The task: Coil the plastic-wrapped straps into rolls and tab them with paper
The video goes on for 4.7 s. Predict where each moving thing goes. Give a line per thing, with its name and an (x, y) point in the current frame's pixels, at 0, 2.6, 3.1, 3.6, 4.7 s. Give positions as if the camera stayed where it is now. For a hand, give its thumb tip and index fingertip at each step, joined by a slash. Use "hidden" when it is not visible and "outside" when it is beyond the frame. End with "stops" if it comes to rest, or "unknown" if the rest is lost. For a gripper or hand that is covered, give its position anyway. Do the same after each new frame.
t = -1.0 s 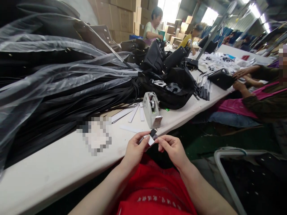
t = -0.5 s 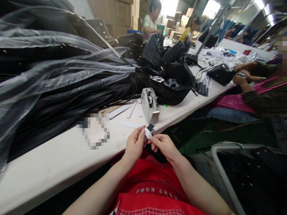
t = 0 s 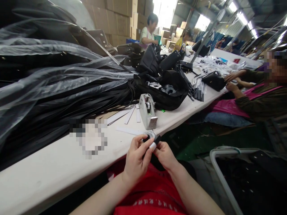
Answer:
long black strap in clear plastic sleeve: hidden (2, 113) (209, 102) (202, 167) (148, 186)
left hand: (149, 148)/(154, 139) (15, 129)/(30, 129) unknown

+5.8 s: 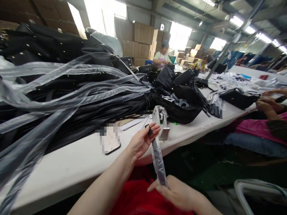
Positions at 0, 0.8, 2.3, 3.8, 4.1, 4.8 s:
long black strap in clear plastic sleeve: (158, 160) (184, 173) (174, 167) (174, 165) (172, 161) (176, 172)
left hand: (149, 128)/(154, 126) (176, 170)/(175, 173) (168, 168)/(166, 159) (171, 169)/(167, 157) (170, 150)/(173, 174) (167, 145)/(182, 173)
right hand: (159, 184)/(150, 191) (192, 159)/(189, 176) (181, 177)/(173, 187) (184, 174)/(176, 179) (183, 158)/(178, 156) (185, 176)/(175, 170)

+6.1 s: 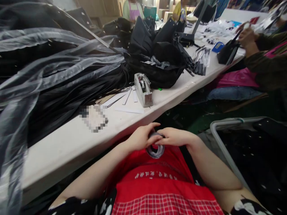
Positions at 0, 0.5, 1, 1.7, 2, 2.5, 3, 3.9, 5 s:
long black strap in clear plastic sleeve: (155, 146) (153, 142) (142, 155) (138, 148) (139, 148) (140, 147) (147, 151) (148, 154) (145, 157)
white and brown paper strip: hidden hidden hidden (124, 108) (123, 113) (133, 109) (154, 109) (166, 137) (146, 151)
left hand: (157, 133)/(159, 126) (152, 133)/(155, 133) (142, 147)/(147, 147) (139, 142)/(144, 141) (139, 141)/(144, 141) (141, 139)/(146, 142) (148, 142)/(151, 145) (148, 143)/(151, 148) (145, 147)/(149, 150)
right hand: (155, 142)/(156, 142) (152, 143)/(151, 142) (136, 129)/(138, 128) (131, 109)/(132, 112) (130, 114)/(131, 116) (138, 115)/(140, 107) (155, 117)/(153, 120) (168, 139)/(164, 140) (147, 152)/(148, 154)

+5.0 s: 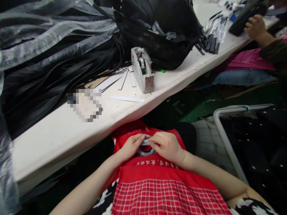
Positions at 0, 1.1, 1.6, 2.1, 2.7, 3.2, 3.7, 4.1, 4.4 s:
long black strap in clear plastic sleeve: (146, 147) (145, 151) (134, 147) (129, 144) (117, 136) (106, 131) (95, 139) (111, 143) (97, 147)
white and brown paper strip: (147, 140) (140, 131) (131, 125) (127, 123) (119, 109) (113, 109) (115, 129) (108, 118) hidden
pink-handled thread snips: hidden hidden hidden hidden hidden hidden (136, 44) (115, 80) (116, 94)
small bunch of metal keys: hidden hidden hidden hidden hidden hidden (135, 56) (107, 99) (109, 105)
left hand: (146, 137)/(151, 139) (145, 130)/(148, 135) (134, 123)/(138, 134) (130, 120)/(134, 131) (119, 110)/(125, 123) (113, 114)/(115, 124) (108, 116)/(110, 123) (110, 117)/(116, 127) (103, 122)/(106, 131)
right hand: (149, 142)/(150, 143) (148, 123)/(150, 129) (140, 117)/(141, 123) (138, 117)/(136, 121) (140, 91)/(138, 94) (144, 56)/(142, 53) (140, 29)/(142, 32) (124, 88)/(120, 86) (124, 98)/(122, 96)

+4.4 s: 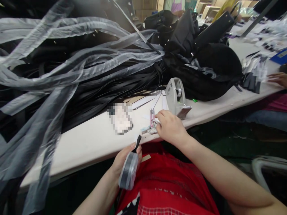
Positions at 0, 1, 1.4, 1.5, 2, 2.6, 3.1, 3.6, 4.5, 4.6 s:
long black strap in clear plastic sleeve: (129, 171) (131, 155) (126, 155) (126, 156) (148, 157) (152, 161) (164, 168) (164, 172) (169, 176) (170, 176)
pink-handled thread snips: (152, 117) (155, 103) (174, 106) (178, 117) (179, 143) (180, 146) (192, 152) (196, 157) (195, 164) (195, 165)
small bunch of metal keys: (149, 130) (174, 124) (174, 124) (174, 124) hidden hidden hidden hidden hidden hidden
left hand: (138, 143)/(138, 154) (145, 137)/(142, 141) (142, 135)/(137, 140) (143, 135)/(139, 141) (163, 147)/(160, 151) (169, 153)/(164, 154) (182, 162)/(175, 162) (180, 164)/(176, 165) (185, 171)/(181, 168) (186, 171)/(182, 169)
right hand: (159, 123)/(157, 119) (157, 106)/(156, 106) (172, 104)/(167, 105) (174, 123)/(172, 117) (181, 147)/(176, 148) (181, 148)/(179, 152) (193, 156)/(189, 161) (197, 161)/(193, 166) (197, 171)/(192, 169) (196, 171)/(192, 170)

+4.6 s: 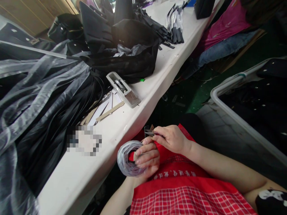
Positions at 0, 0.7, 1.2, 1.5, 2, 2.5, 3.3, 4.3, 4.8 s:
long black strap in clear plastic sleeve: (132, 158) (138, 158) (144, 154) (146, 153) (143, 154) (139, 156) (126, 154) (129, 154) (130, 154)
white and brown paper strip: hidden hidden hidden (163, 152) (159, 150) (155, 151) hidden hidden hidden
pink-handled thread snips: (152, 133) (159, 134) (172, 123) (168, 129) (171, 118) (159, 131) (146, 131) (147, 130) (148, 129)
left hand: (146, 143)/(142, 144) (151, 144)/(149, 145) (158, 145)/(154, 142) (157, 145)/(157, 141) (158, 145)/(154, 143) (152, 148)/(150, 144) (138, 142)/(134, 143) (141, 142)/(138, 142) (143, 142)/(140, 142)
right hand: (152, 138)/(155, 138) (159, 137)/(161, 142) (169, 130)/(169, 130) (167, 130)/(161, 128) (168, 122)/(165, 122) (161, 130)/(157, 129) (144, 134)/(150, 139) (146, 133)/(150, 138) (147, 132)/(152, 138)

